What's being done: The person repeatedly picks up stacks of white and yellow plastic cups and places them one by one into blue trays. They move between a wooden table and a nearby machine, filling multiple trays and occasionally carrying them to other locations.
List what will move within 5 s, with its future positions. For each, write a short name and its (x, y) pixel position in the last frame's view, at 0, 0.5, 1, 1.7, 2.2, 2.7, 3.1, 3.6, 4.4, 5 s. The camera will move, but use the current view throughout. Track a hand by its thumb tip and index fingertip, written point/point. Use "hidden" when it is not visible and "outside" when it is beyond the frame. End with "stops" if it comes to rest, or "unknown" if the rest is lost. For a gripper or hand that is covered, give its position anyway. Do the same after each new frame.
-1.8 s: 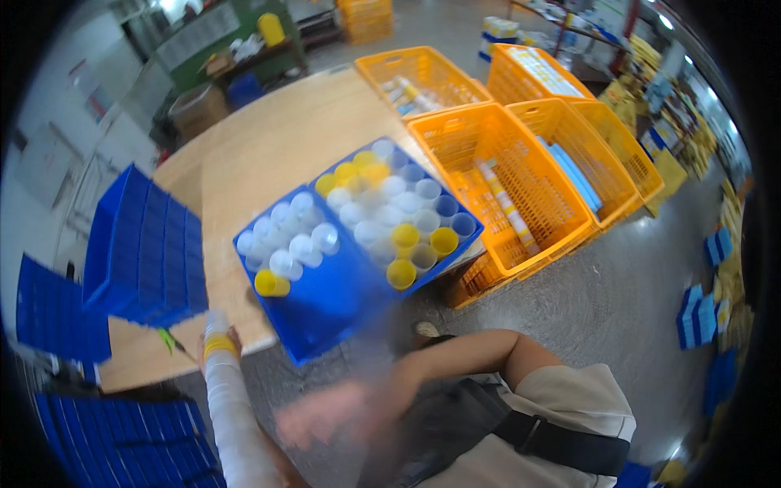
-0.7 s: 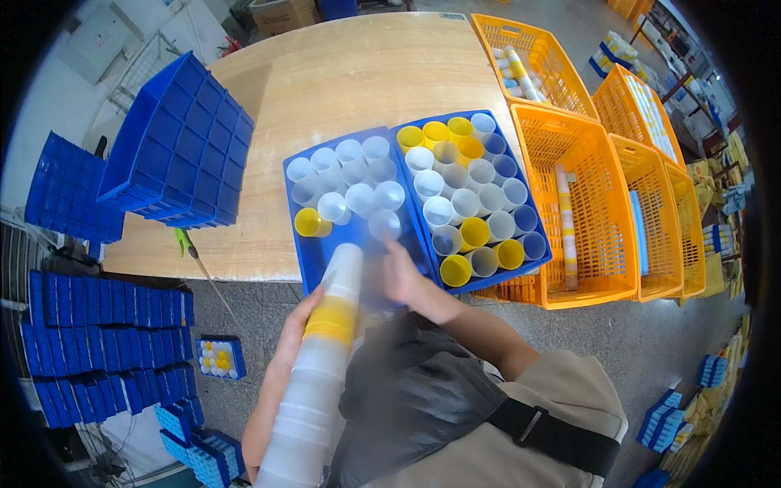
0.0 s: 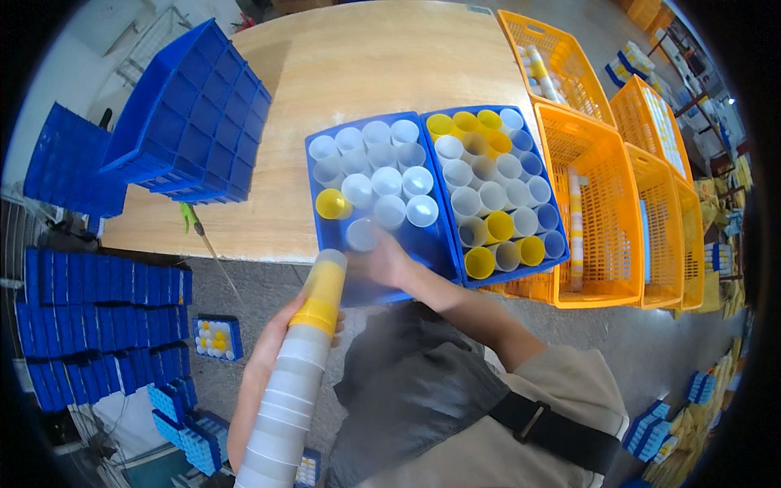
stack of white and yellow cups: (297, 378) (309, 388) (319, 389) (301, 399) (288, 399) (311, 403) (317, 395) (286, 403) (270, 399) (244, 324)
yellow plastic cup: hidden (356, 284) (429, 238) stops
yellow plastic cup: hidden hidden (380, 281) (399, 240) stops
left hand: (298, 293)/(328, 302) (327, 315)/(348, 325) (354, 314)/(366, 322) (314, 348)/(329, 336) (289, 357)/(294, 332) (350, 362)/(343, 339) (344, 362)/(337, 326) (292, 366)/(301, 347) (295, 365)/(289, 326) (217, 259)/(239, 258)
right hand: (357, 232)/(343, 247) (355, 270)/(343, 279) (401, 261)/(372, 274) (346, 280)/(332, 295) (354, 264)/(344, 276) (405, 292)/(408, 258) (369, 325)/(347, 315) (385, 297)/(378, 252) (326, 352)/(293, 339) (339, 300)/(341, 262)

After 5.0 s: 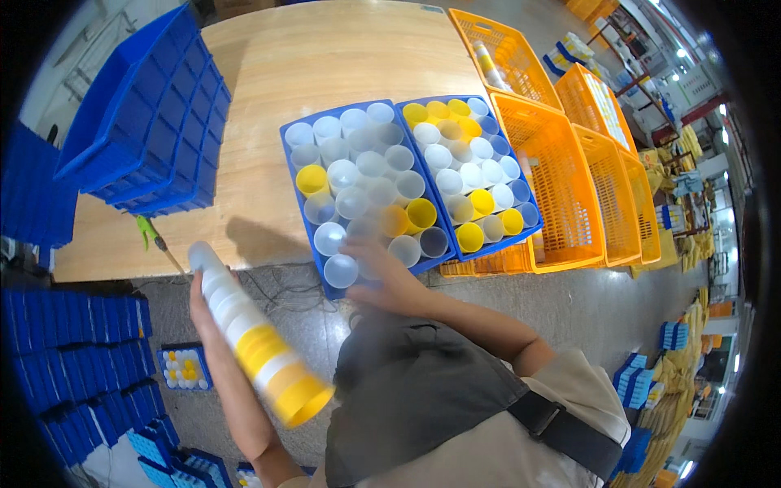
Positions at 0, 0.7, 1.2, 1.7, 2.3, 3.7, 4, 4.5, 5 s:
stack of white and yellow cups: (250, 335) (539, 155) (470, 166) (474, 163) stops
blue plastic tray: (362, 198) (334, 208) (402, 181) (431, 159) (303, 352) (162, 378) (162, 378) (162, 378) hidden
blue plastic tray: (469, 174) (469, 174) (469, 174) (443, 173) (317, 367) (171, 375) (171, 375) (171, 375) hidden
left hand: (196, 269)/(219, 265) (292, 233)/(291, 228) (359, 215)/(352, 214) (402, 167)/(394, 171) (294, 428)/(276, 406) (202, 392)/(209, 397) (212, 394)/(217, 394) (205, 389)/(208, 392) (176, 317)/(178, 316)
right hand: (350, 290)/(345, 250) (544, 196)/(558, 175) (487, 194)/(491, 173) (477, 148)/(460, 152) (371, 293)/(347, 281) (176, 353)/(178, 346) (189, 366)/(191, 360) (146, 307)/(153, 296) (103, 140)/(106, 121)

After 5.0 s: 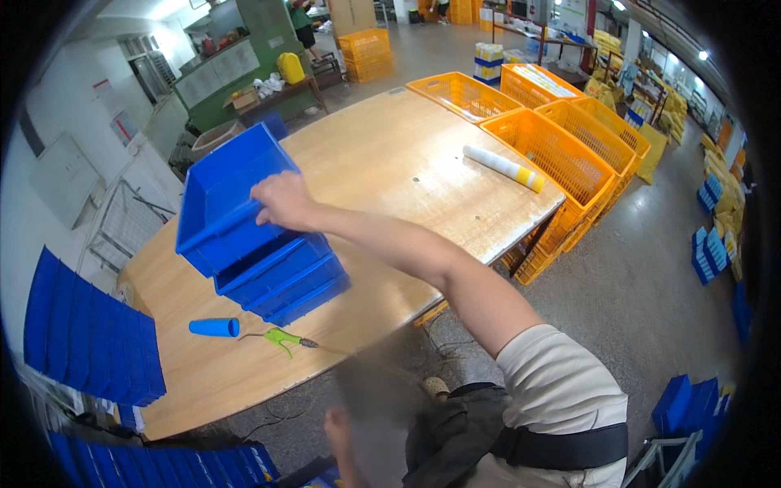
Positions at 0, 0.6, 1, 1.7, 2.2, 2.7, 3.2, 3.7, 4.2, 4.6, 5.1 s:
stack of white and yellow cups: (503, 167) (503, 167) (503, 167) (503, 167) (510, 132) (488, 152) (514, 155) (509, 159) (512, 164) (517, 154) (509, 163)
blue plastic tray: (238, 195) (476, 176) (474, 217) (497, 170) stops
blue plastic tray: (271, 262) (263, 226) (315, 217) (407, 250) (425, 221) stops
left hand: (341, 414)/(340, 414) (293, 272)/(269, 246) (371, 251)/(363, 251) (463, 291)/(457, 284) (477, 210)/(452, 203) (472, 131)/(480, 136) (494, 136)/(503, 140) (489, 146)/(503, 150) (488, 150)/(503, 154) (501, 146)/(515, 151) (498, 154)/(508, 165)
right hand: (261, 222)/(261, 203) (512, 185)/(510, 188) (513, 255)/(519, 249) (536, 189)/(537, 183) (529, 161)/(535, 145) (529, 122)/(511, 132) (492, 136)/(484, 150) (485, 138)/(478, 153) (474, 146)/(470, 161) (503, 139)/(495, 158) (491, 143)/(482, 158)

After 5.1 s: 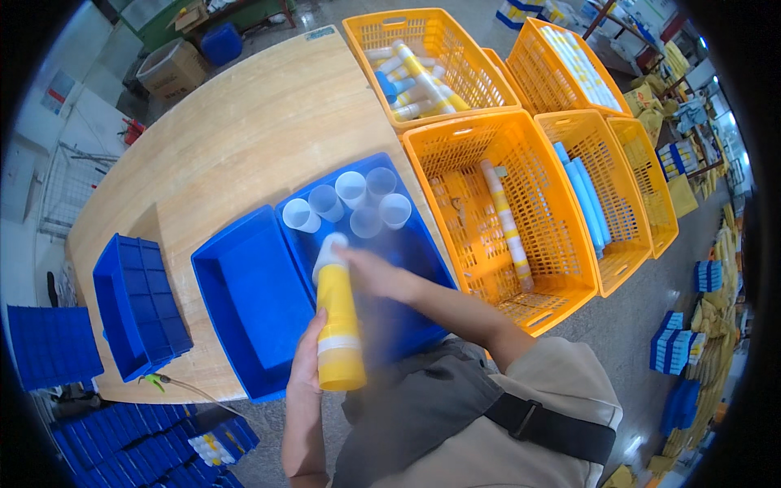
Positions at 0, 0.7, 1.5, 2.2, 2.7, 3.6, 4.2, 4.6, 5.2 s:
stack of white and yellow cups: (337, 320) (360, 332) (348, 330) hidden hidden hidden hidden hidden hidden
long stack of white and yellow cups: (508, 226) (508, 226) (508, 226) (508, 226) (498, 227) (485, 179) (290, 351) (316, 406) (351, 431)
yellow plastic cup: hidden (391, 254) (407, 235) stops
left hand: (314, 308)/(345, 309) (333, 323)/(367, 320) (327, 336)/(358, 332) (368, 296)/(365, 291) (377, 332)/(371, 322) (325, 276)/(324, 268) (199, 292)/(221, 278) (294, 372)/(326, 359) (326, 379)/(367, 376)
right hand: (338, 249)/(323, 263) (391, 245)/(369, 258) (348, 283)/(333, 301) (495, 264)/(484, 259) (512, 284)/(525, 279) (494, 333)/(510, 305) (389, 442)/(364, 405) (339, 321)/(311, 334) (369, 317)/(353, 331)

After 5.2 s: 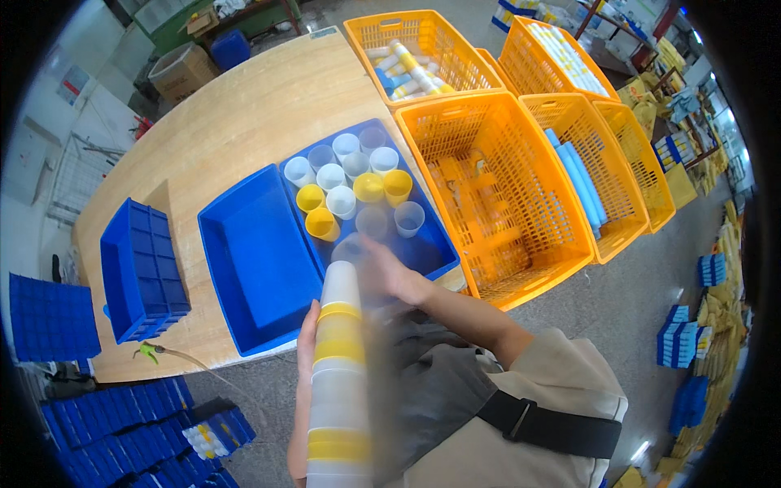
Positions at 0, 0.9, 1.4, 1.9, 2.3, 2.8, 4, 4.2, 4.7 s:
long stack of white and yellow cups: (338, 378) (350, 379) (336, 389) (308, 379) (344, 377) (347, 383) (319, 402) (321, 398) (322, 395)
left hand: (312, 304)/(355, 305) (343, 306)/(376, 313) (332, 325)/(360, 323) (269, 328)/(316, 317) (333, 327)/(373, 331) (338, 326)/(370, 326) (289, 361)/(329, 355) (293, 355)/(331, 351) (299, 352)/(334, 348)
right hand: (358, 245)/(344, 263) (378, 275)/(360, 291) (365, 274)/(351, 291) (359, 258)/(343, 278) (399, 271)/(401, 223) (385, 309)/(367, 276) (376, 285)/(371, 248) (337, 295)/(340, 251) (367, 311)/(342, 281)

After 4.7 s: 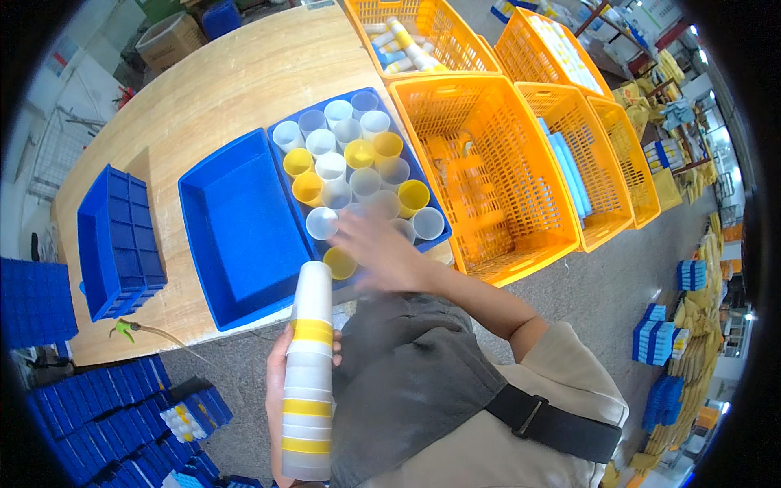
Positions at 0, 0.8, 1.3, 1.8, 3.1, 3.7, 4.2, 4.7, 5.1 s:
long stack of white and yellow cups: (309, 372) (283, 365) (257, 331) (208, 261) (189, 271) (189, 227) (196, 244) (222, 222) (209, 258)
yellow plastic cup: hidden (266, 296) (247, 204) (207, 147) stops
yellow plastic cup: hidden hidden (236, 256) (194, 200) (204, 189) stops
left hand: (283, 324)/(320, 321) (240, 343)/(279, 321) (226, 302)/(256, 287) (185, 225)/(214, 219) (180, 269)/(197, 258) (172, 209)/(204, 207) (181, 233)/(207, 229) (207, 207)/(236, 207) (191, 250)/(218, 248)
right hand: (355, 282)/(330, 248) (335, 243)/(325, 207) (257, 187)/(245, 205) (218, 203)/(220, 208) (212, 217)/(205, 200) (219, 150)/(212, 144) (223, 176)/(220, 158) (260, 145)/(256, 134) (207, 224)/(213, 243)

